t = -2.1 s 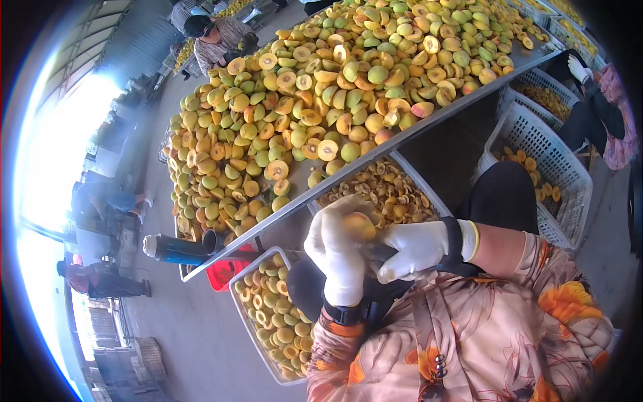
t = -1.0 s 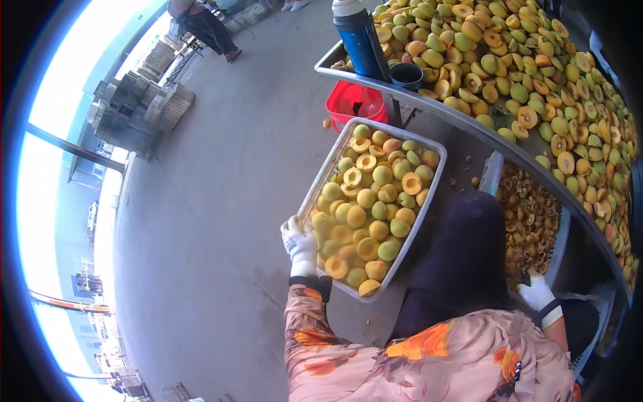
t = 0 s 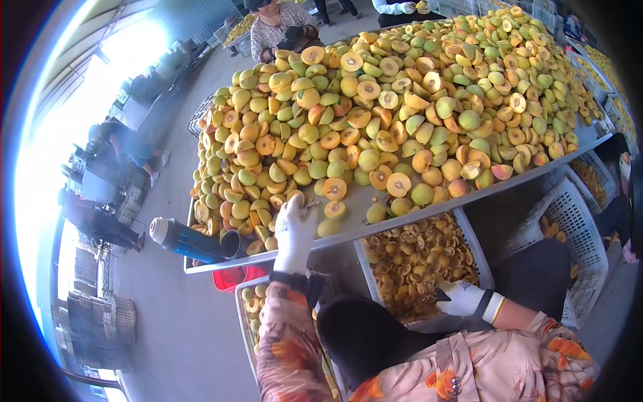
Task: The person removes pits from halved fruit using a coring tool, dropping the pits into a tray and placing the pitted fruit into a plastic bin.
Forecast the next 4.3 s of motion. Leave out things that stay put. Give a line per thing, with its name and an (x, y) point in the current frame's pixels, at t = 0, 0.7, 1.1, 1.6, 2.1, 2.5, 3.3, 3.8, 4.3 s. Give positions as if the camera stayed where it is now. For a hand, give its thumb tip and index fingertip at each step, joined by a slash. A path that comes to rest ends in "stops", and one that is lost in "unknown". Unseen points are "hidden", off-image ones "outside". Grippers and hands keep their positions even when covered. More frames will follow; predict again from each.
metal coring tool: (440, 294) (450, 287) (484, 223) (495, 276) (461, 324) (452, 329) (451, 319) (456, 319) (466, 326)
yellow peach half: (399, 184) (399, 184) (439, 227) (453, 287) (450, 305) (448, 310) (446, 296) (450, 297) (453, 294)
left hand: (313, 210)/(299, 196) (387, 175)/(371, 171) (446, 238)/(436, 214) (467, 302)/(457, 263) (448, 316)/(442, 284) (439, 309)/(447, 288) (439, 289)/(446, 271) (444, 292)/(452, 278) (440, 282)/(463, 273)
right hand: (439, 303)/(444, 293) (448, 293)/(451, 283) (469, 244)/(475, 236) (486, 299)/(494, 274) (453, 338)/(462, 316) (440, 344)/(445, 326) (449, 342)/(433, 326) (451, 339)/(447, 332) (474, 348)/(472, 351)

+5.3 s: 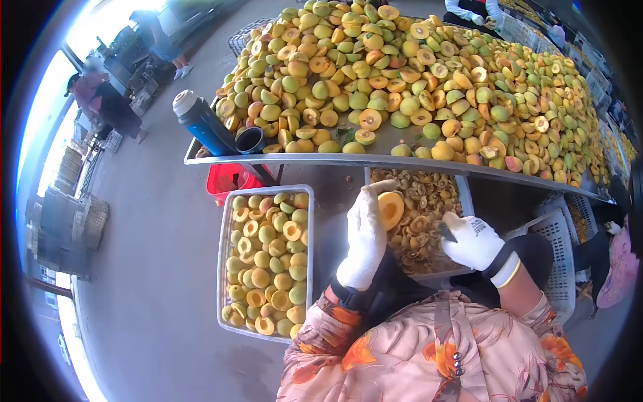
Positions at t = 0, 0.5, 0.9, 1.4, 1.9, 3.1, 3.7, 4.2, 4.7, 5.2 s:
metal coring tool: (446, 231) (438, 245) (438, 253) (417, 260) (426, 254) (488, 180) (505, 224) (478, 250) stops
small yellow peach half: (365, 137) (365, 137) (365, 137) (365, 137) (365, 137) (449, 172) (473, 208) (472, 224) (472, 221) (475, 217)
left hand: (363, 188)/(393, 185) (245, 246)/(238, 242) (222, 296)/(214, 293) (231, 300)/(227, 297) (244, 293)/(230, 284) (462, 172)/(459, 164) (482, 196)/(478, 187) (479, 213)/(473, 199) (481, 203)/(476, 196) (485, 196)/(481, 196)
right hand: (442, 240)/(447, 228) (437, 254)/(439, 240) (438, 262)/(439, 244) (418, 267)/(415, 250) (428, 260)/(429, 251) (478, 187)/(487, 175) (493, 238)/(499, 222) (466, 262)/(475, 247) (463, 261)/(462, 242) (466, 262)/(458, 248)

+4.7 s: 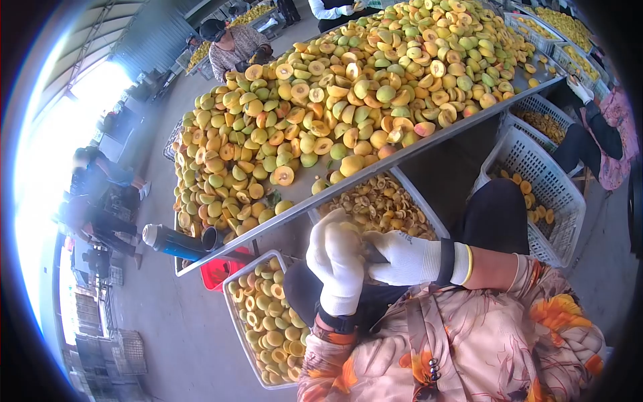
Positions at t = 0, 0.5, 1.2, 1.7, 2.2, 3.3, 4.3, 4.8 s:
metal coring tool: (373, 253) (374, 252) (373, 245) (391, 253) (393, 255) (381, 240) (368, 214) (376, 238)
small yellow peach half: (349, 235) (352, 230) (332, 225) hidden hidden hidden hidden hidden
yellow peach half: (283, 176) (283, 176) (283, 176) (283, 176) (283, 176) (283, 176) (319, 195) (353, 221)
left hand: (331, 224)/(341, 213) (334, 216)/(349, 209) (292, 212)/(333, 199) (251, 314)/(245, 312) (239, 319)/(232, 317) (239, 236)/(233, 233) (325, 197)/(323, 180) (334, 216)/(344, 205)
right hand: (367, 268)/(361, 252) (368, 268)/(355, 260) (387, 273)/(391, 274) (393, 262)/(393, 249) (394, 263)/(395, 251) (383, 247)/(385, 239) (367, 230)/(369, 213) (372, 250)/(374, 233)

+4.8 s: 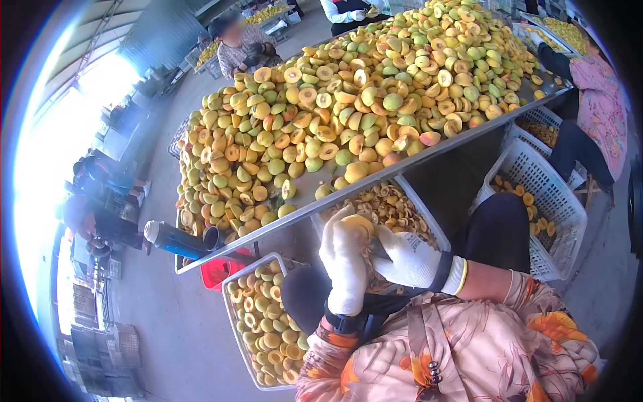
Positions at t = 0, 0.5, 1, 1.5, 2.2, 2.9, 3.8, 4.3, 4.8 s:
metal coring tool: (378, 246) (375, 248) (368, 247) (369, 250) (382, 255) (384, 252) (341, 239) (331, 242) (309, 233)
yellow peach half: (356, 228) (356, 226) (348, 226) (351, 229) (372, 235) (302, 248) (334, 235) (328, 239) (293, 243)
left hand: (338, 223)/(348, 212) (337, 216)/(351, 209) (325, 219)/(341, 209) (329, 216)/(352, 213) (354, 217)/(378, 216) (267, 246)/(298, 228) (316, 234)/(331, 221) (318, 238)/(327, 225) (288, 247)/(286, 234)
right hand: (374, 257)/(376, 241) (368, 267)/(361, 249) (364, 265)/(357, 254) (368, 271)/(368, 268) (391, 283)/(393, 283) (384, 261)/(387, 249) (342, 247)/(333, 234) (334, 248)/(328, 239) (307, 246)/(304, 236)

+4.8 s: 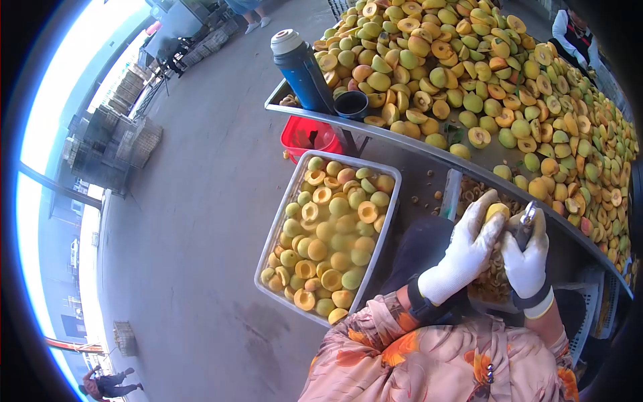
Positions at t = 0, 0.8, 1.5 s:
metal coring tool: (524, 226) (492, 251) (480, 250)
left hand: (499, 218)/(491, 195) (293, 186)/(287, 180) (302, 163)/(290, 161)
right hand: (508, 233)/(517, 222) (490, 262)/(493, 245) (477, 258)/(482, 248)

